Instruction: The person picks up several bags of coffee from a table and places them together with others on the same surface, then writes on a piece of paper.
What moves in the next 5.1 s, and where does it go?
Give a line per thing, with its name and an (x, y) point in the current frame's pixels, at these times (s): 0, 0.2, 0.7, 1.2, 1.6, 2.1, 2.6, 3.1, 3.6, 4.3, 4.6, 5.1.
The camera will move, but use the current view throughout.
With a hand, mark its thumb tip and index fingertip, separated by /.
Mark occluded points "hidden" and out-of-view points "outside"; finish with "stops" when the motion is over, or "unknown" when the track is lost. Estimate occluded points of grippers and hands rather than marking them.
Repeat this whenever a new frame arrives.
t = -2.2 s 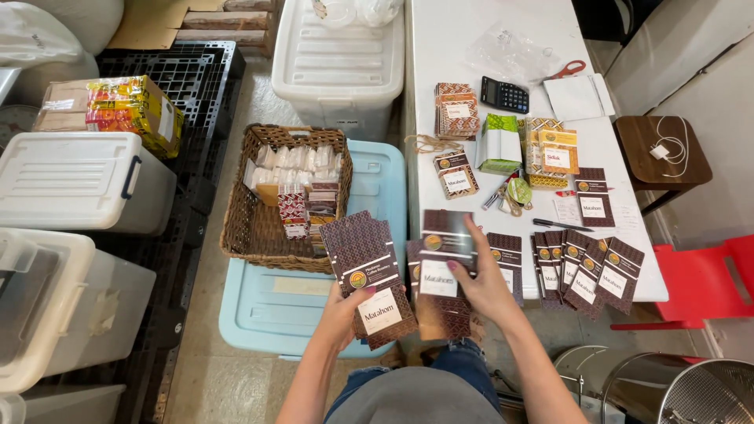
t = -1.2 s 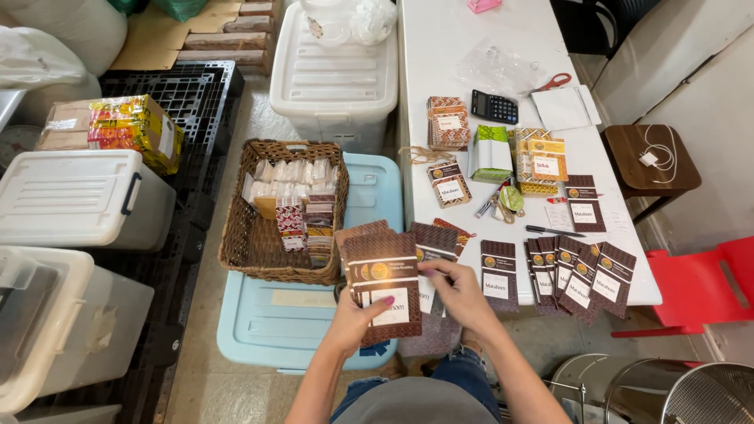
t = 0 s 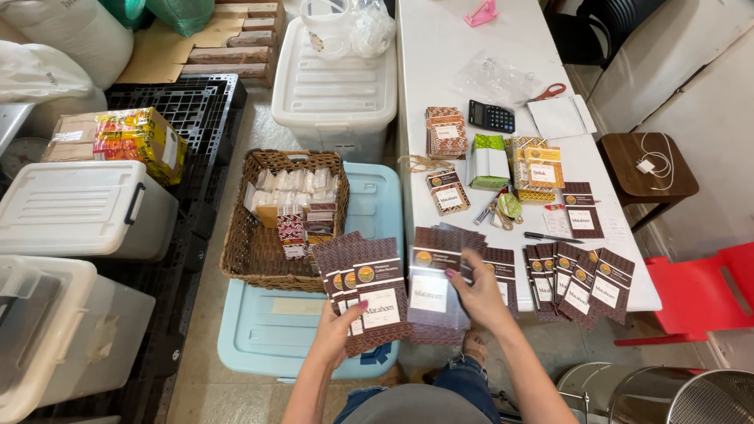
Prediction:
stack of brown Marahom coffee bags: (368, 292) (369, 291) (368, 291) (378, 297) (388, 303) (376, 306) (408, 310) (415, 318) (424, 321) (391, 314) (378, 316) (376, 314)
brown Marahom coffee bag: hidden hidden hidden hidden hidden hidden hidden (438, 349) (458, 364) (496, 280) (493, 276) (468, 276)
left hand: (368, 303)/(366, 290) (367, 303)/(365, 291) (369, 301)/(364, 291) (378, 306)/(377, 293) (381, 309)/(378, 294) (386, 317)/(381, 299) (406, 314)/(402, 299) (413, 308)/(419, 301) (438, 332)/(438, 320) (401, 314)/(390, 306) (387, 316)/(378, 310) (386, 313)/(377, 308)
right hand: (448, 273)/(444, 262) (445, 279)/(433, 262) (436, 274)/(433, 275) (419, 282)/(423, 248) (412, 291)/(424, 300) (437, 297)/(418, 302) (435, 300)/(446, 313) (450, 329)/(474, 283) (462, 318)/(456, 307) (507, 272)/(517, 256) (503, 269)/(510, 253) (473, 272)/(490, 252)

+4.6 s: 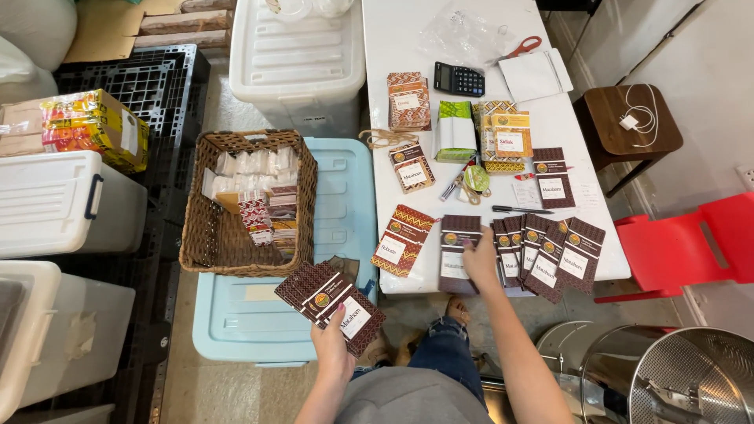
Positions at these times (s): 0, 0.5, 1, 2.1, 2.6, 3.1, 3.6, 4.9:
stack of brown Marahom coffee bags: (333, 307) (332, 305) (328, 287) (254, 301) (281, 300) (282, 296) (315, 287) (325, 299)
brown Marahom coffee bag: (459, 253) (436, 254) stops
left hand: (342, 307)/(335, 300) (340, 304)/(333, 298) (337, 290)/(330, 280) (263, 301)/(260, 294) (282, 306)/(285, 295) (297, 301)/(300, 282) (317, 297)/(313, 284) (343, 303)/(333, 285)
right hand: (467, 247)/(475, 230) (440, 250)/(457, 229) (372, 266)/(375, 279) (306, 260)/(315, 272) (337, 240)/(348, 196) (359, 244)/(369, 209) (335, 265)/(343, 274) (339, 288)/(345, 288)

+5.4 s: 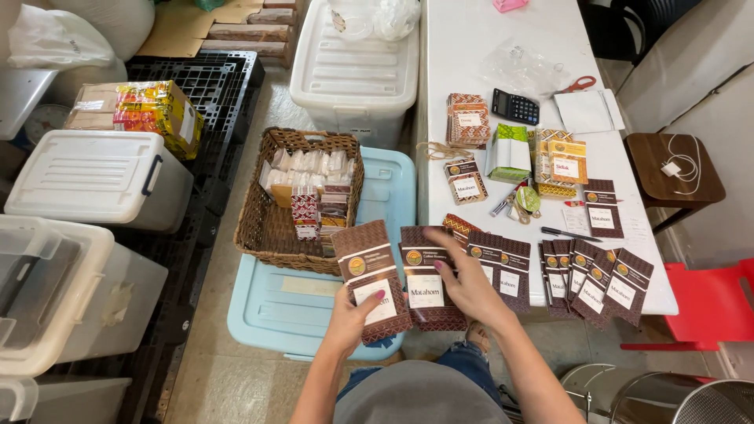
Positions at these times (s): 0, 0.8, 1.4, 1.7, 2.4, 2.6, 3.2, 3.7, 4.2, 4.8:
stack of brown Marahom coffee bags: (373, 283) (396, 287) (374, 289) (374, 291) (392, 296) (398, 291) (370, 281) (396, 280) (379, 284) (359, 283)
left hand: (384, 293)/(381, 278) (399, 299)/(400, 284) (385, 296)/(383, 282) (386, 302)/(382, 287) (406, 310)/(400, 293) (399, 295)/(391, 284) (381, 287)/(374, 277) (386, 284)/(380, 274) (399, 293)/(389, 278) (366, 281)/(362, 274)
right hand: (436, 264)/(427, 231) (407, 272)/(422, 288) (443, 279)/(444, 229) (437, 276)/(430, 248) (409, 289)/(420, 291) (421, 281)/(419, 285) (455, 268)/(453, 214) (420, 275)/(424, 276) (416, 273)/(407, 269) (443, 278)/(463, 222)

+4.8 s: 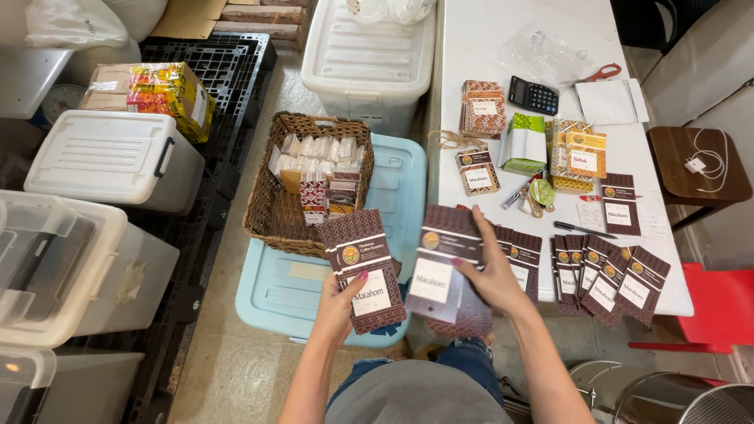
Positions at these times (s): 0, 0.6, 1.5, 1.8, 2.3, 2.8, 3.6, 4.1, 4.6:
stack of brown Marahom coffee bags: (364, 271) (405, 278) (437, 317) (442, 321) (442, 309) (399, 282) (387, 285) (401, 268) (397, 259)
left hand: (371, 269)/(368, 262) (386, 265)/(388, 267) (424, 298)/(430, 301) (429, 307)/(436, 309) (425, 298)/(425, 297) (393, 274)/(393, 272) (382, 279)/(381, 274) (403, 272)/(376, 249) (396, 273)/(401, 270)
right hand: (450, 270)/(473, 213) (427, 275)/(430, 275) (446, 293)/(457, 259) (453, 299)/(456, 281) (450, 304)/(449, 286) (470, 248)/(481, 233) (465, 246)/(475, 234) (452, 252)/(467, 232) (459, 256)/(473, 245)

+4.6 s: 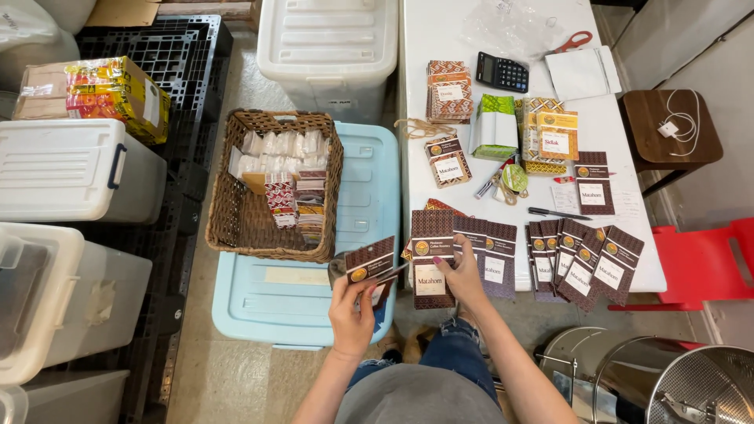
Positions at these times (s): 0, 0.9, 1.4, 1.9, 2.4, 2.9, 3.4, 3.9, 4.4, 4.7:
stack of brown Marahom coffee bags: (368, 271) (413, 301) (433, 295) (439, 305) (427, 307) (372, 301) (411, 306) (406, 308) (411, 311) (397, 308)
left hand: (368, 286)/(372, 282) (405, 290)/(407, 286) (425, 283)/(429, 274) (428, 289)/(431, 281) (400, 286)/(406, 270) (370, 293)/(377, 291) (411, 303)/(416, 297) (405, 315)/(410, 308) (404, 312)/(407, 308) (388, 305)/(398, 299)
right hand: (435, 257)/(448, 244) (434, 280)/(431, 261) (476, 249)/(465, 243) (456, 268)/(458, 250) (441, 278)/(432, 267) (478, 263)/(490, 256) (429, 270)/(419, 255) (423, 251)/(417, 239) (431, 275)/(427, 273) (484, 247)/(477, 247)

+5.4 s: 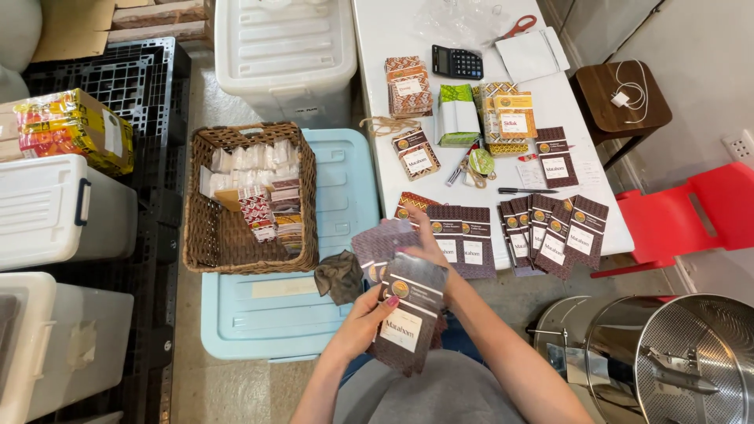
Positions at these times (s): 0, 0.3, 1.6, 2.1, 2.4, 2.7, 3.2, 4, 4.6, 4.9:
stack of brown Marahom coffee bags: (405, 304) (409, 325) (455, 315) (428, 251) (432, 231) (428, 233) (431, 231) (429, 236) (423, 235) (420, 238)
brown Marahom coffee bag: (584, 231) (584, 231) (584, 231) (584, 231) (587, 225) (586, 227) (593, 226) (567, 240) (568, 245) (583, 222)
left hand: (398, 298)/(409, 297) (400, 319)/(409, 298) (446, 323)/(447, 315) (431, 254)/(428, 246) (435, 235)/(430, 227) (430, 238)/(425, 228) (435, 235)/(429, 227) (431, 238)/(426, 229) (427, 238)/(421, 230) (423, 241)/(418, 233)
right hand: (398, 250)/(402, 210) (408, 271)/(396, 260) (489, 265)/(463, 258) (610, 252)/(619, 251) (600, 246)/(607, 255) (595, 251)/(608, 256) (604, 253)/(617, 251) (579, 272)/(582, 264) (571, 259)/(576, 256) (558, 217)/(590, 214)

